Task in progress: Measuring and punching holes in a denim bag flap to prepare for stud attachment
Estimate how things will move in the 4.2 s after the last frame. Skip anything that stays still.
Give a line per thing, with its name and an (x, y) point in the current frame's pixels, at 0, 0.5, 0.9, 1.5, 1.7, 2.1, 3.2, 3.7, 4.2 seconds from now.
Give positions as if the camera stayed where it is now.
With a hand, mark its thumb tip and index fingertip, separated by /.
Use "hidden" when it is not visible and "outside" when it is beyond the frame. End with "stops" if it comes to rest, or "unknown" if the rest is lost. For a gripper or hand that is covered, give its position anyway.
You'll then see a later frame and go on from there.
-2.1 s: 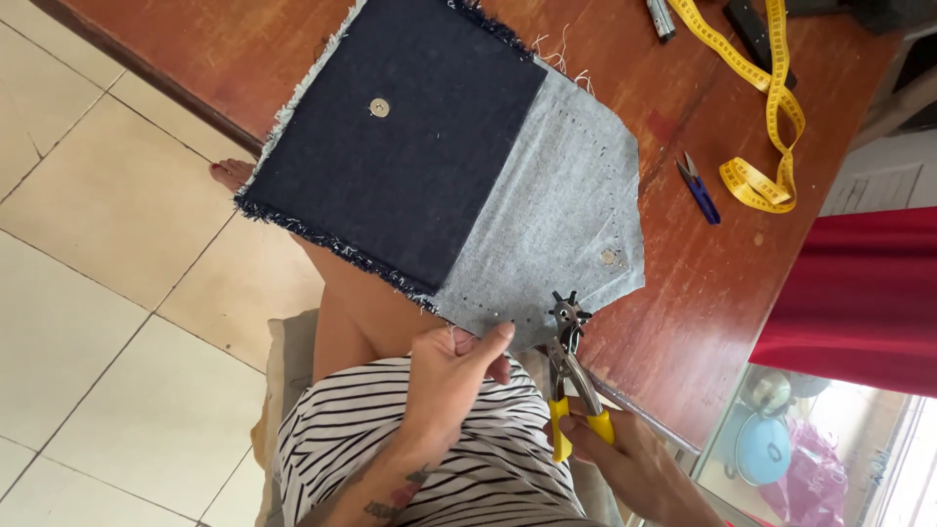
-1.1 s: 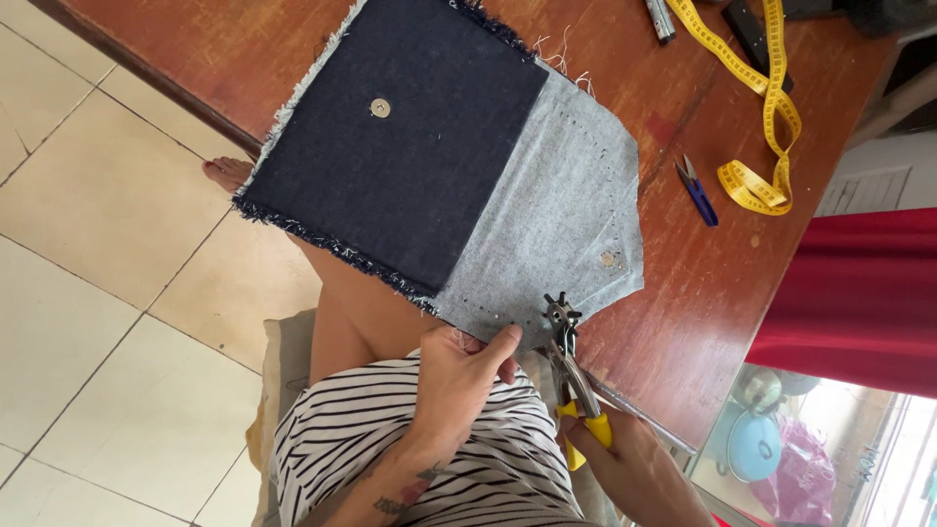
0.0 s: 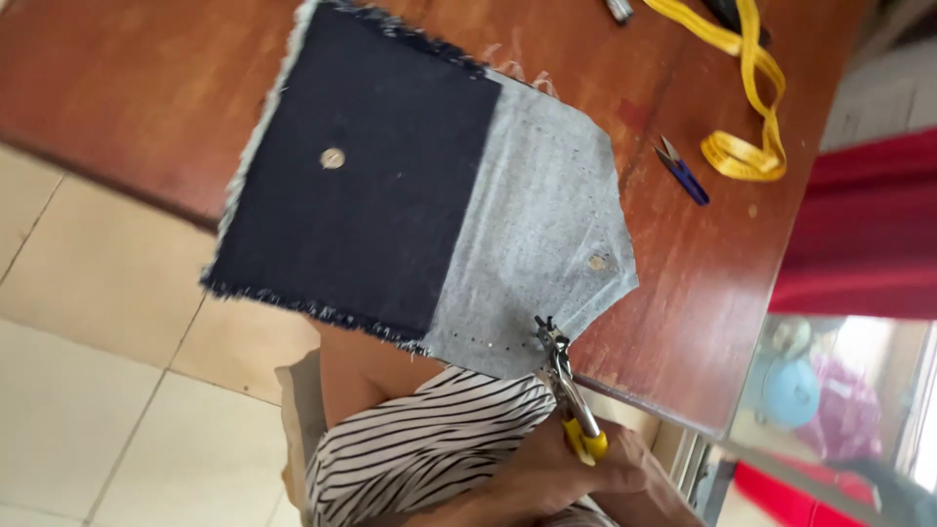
left hand: (640, 477)/(615, 440) (629, 449)/(607, 429) (506, 355)/(511, 403) (495, 364)/(496, 399) (508, 359)/(505, 407) (513, 363)/(500, 417) (515, 365)/(498, 418) (641, 467)/(621, 433) (614, 443)/(594, 408)

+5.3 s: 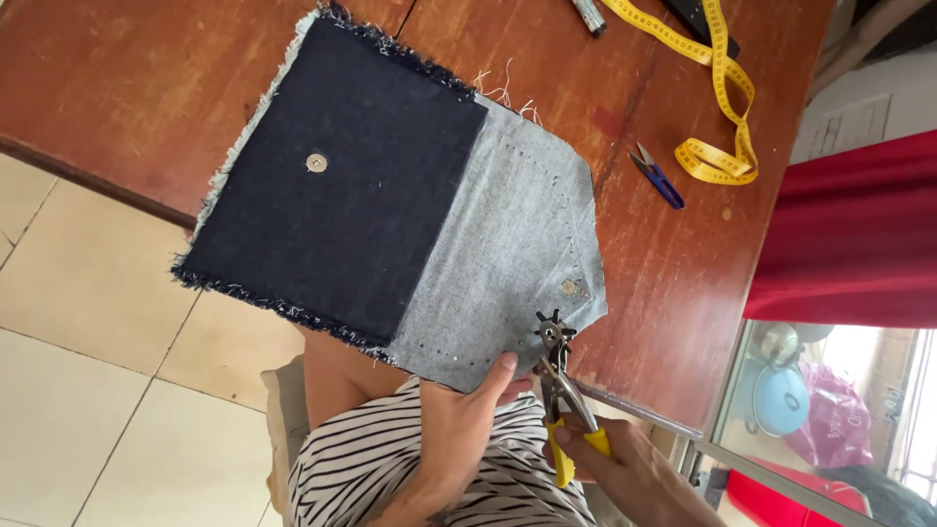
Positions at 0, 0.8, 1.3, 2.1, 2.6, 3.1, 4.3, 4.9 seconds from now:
yellow-handled hole punch pliers: (559, 391) (558, 390) (557, 385) (556, 399) (597, 395) (564, 394) (561, 387) (554, 396)
left hand: (515, 356)/(502, 333) (514, 358)/(487, 383) (622, 454)/(611, 439) (500, 361)/(485, 383) (500, 351)/(470, 341) (513, 355)/(480, 333) (513, 358)/(474, 330) (556, 433)/(541, 400)
right hand: (559, 433)/(553, 444) (547, 431)/(559, 469) unknown

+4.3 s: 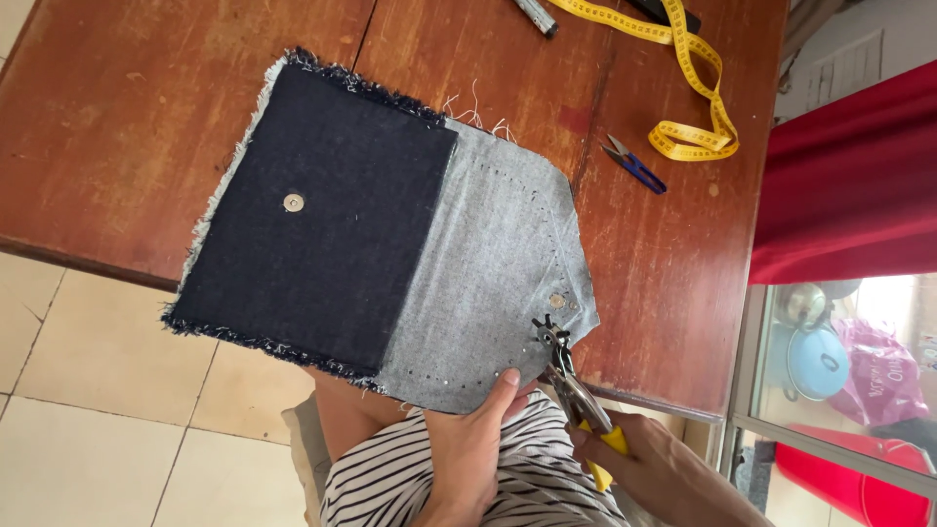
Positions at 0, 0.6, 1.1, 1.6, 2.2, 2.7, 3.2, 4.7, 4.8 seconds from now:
yellow-handled hole punch pliers: (571, 395) (568, 403) (567, 391) (566, 392) (595, 410) (587, 397) (584, 403) (599, 395) (596, 397)
left hand: (516, 374)/(477, 351) (569, 444)/(554, 410) (641, 432)/(628, 423) (633, 433)/(609, 408) (476, 383)/(483, 384) (525, 382)/(531, 384) stops
right hand: (574, 436)/(579, 452) (567, 465)/(581, 473) unknown

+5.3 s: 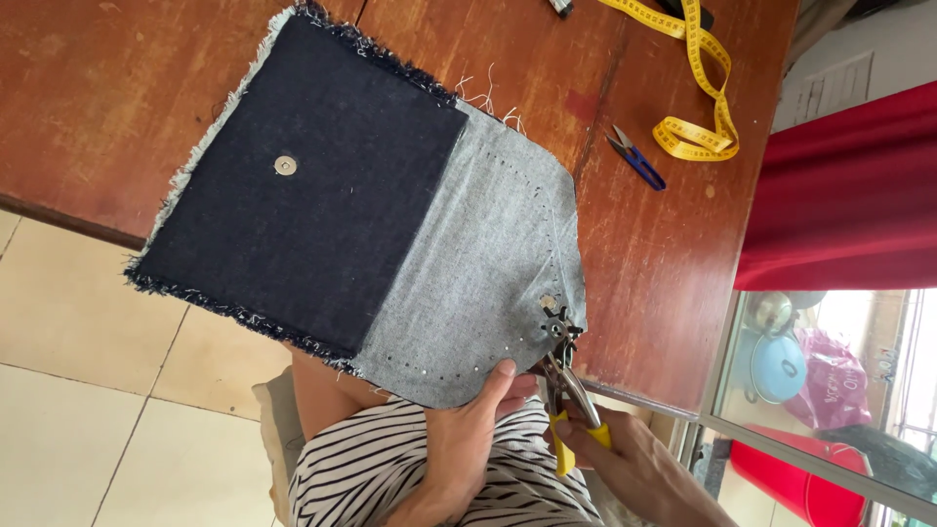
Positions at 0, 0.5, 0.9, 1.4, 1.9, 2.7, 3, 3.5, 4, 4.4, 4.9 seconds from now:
yellow-handled hole punch pliers: (565, 388) (567, 386) (567, 385) (562, 390) (563, 397) (576, 409) (574, 411) (569, 394) stops
left hand: (510, 365)/(519, 366) (511, 365)/(520, 366) (510, 364)/(519, 364) (572, 425)/(553, 402) (623, 492)/(615, 450) (474, 360)/(477, 361) (483, 362)/(511, 400) (503, 359)/(528, 366) (505, 361)/(533, 368) (598, 423)/(593, 413) (601, 405)/(600, 414)
right hand: (558, 422)/(547, 442) (558, 427)/(562, 438) (564, 426)/(568, 440) (557, 445)/(554, 472) (570, 462)/(563, 452) (572, 443)/(572, 446) (576, 447)/(575, 446) (562, 427)/(563, 463) (560, 432)/(576, 480) (566, 451)/(569, 457) (567, 473)/(572, 470)

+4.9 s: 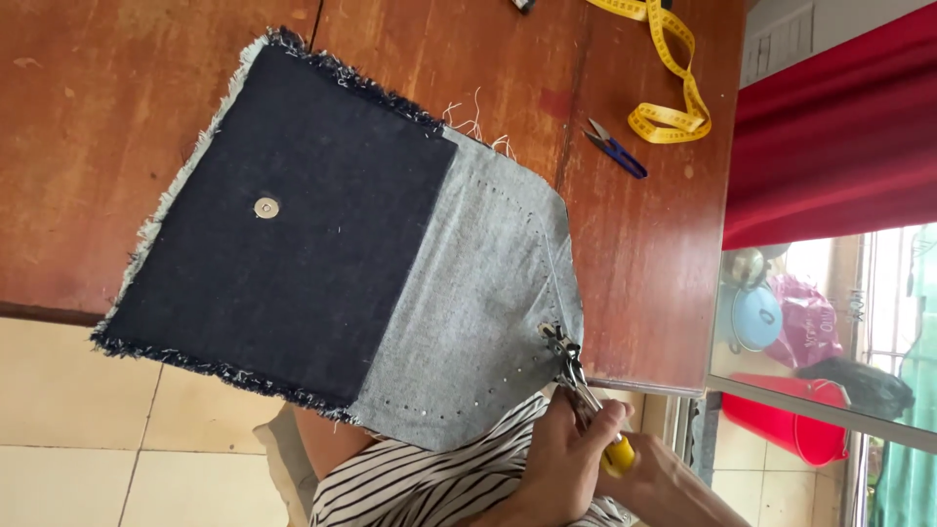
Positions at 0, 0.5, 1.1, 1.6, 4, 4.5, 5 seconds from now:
denim bag with flap: (359, 253) (350, 247) (368, 251) (404, 289) hidden (254, 108) (260, 124)
yellow-handled hole punch pliers: (581, 395) (583, 387) (583, 386) (644, 384) (572, 212) (572, 212) (582, 207)
small glass jar: hidden hidden hidden hidden outside outside (499, 266)
left hand: (618, 405)/(616, 411) (669, 461)/(643, 447) (635, 437)/(596, 397) (515, 393)/(511, 372) unknown
right hand: (591, 471)/(594, 465) (597, 473)/(589, 461) (607, 450)/(590, 449) (692, 449)/(641, 433) outside outside (561, 252)/(564, 196)

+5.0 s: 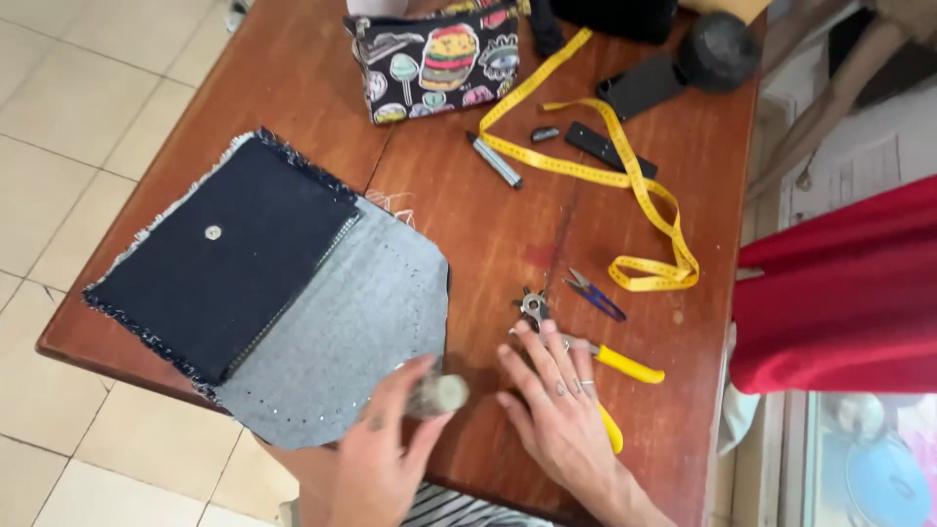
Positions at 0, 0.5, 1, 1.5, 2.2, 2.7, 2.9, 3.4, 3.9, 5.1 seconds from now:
yellow-handled hole punch pliers: (564, 347) (598, 199) stops
small glass jar: (432, 397) (356, 434) (497, 363) (445, 241) (459, 185) (451, 190) (436, 186) (412, 165) (407, 177) (407, 177)
small metal jar lid: (451, 392) (370, 426) (526, 353) (510, 223) hidden hidden hidden hidden (522, 211) (522, 211)
bunch of small metal studs: hidden hidden hidden (434, 242) (457, 217) (470, 201) stops
left hand: (447, 413)/(431, 362) (379, 451)/(347, 409) (497, 377)/(487, 334) (446, 262)/(450, 218) (447, 183)/(448, 180) (435, 183)/(445, 181) (418, 181)/(438, 177) (433, 191)/(413, 153) (302, 282)/(261, 236) (246, 443)/(261, 451)
right hand: (505, 389)/(507, 344) (557, 230)/(560, 197) (512, 371)/(532, 363) (506, 239)/(505, 216) (491, 137)/(454, 143) (496, 136)/(459, 141) (497, 136)/(458, 141) (510, 140)/(474, 139) (473, 254)/(473, 237) (531, 328)/(518, 314)

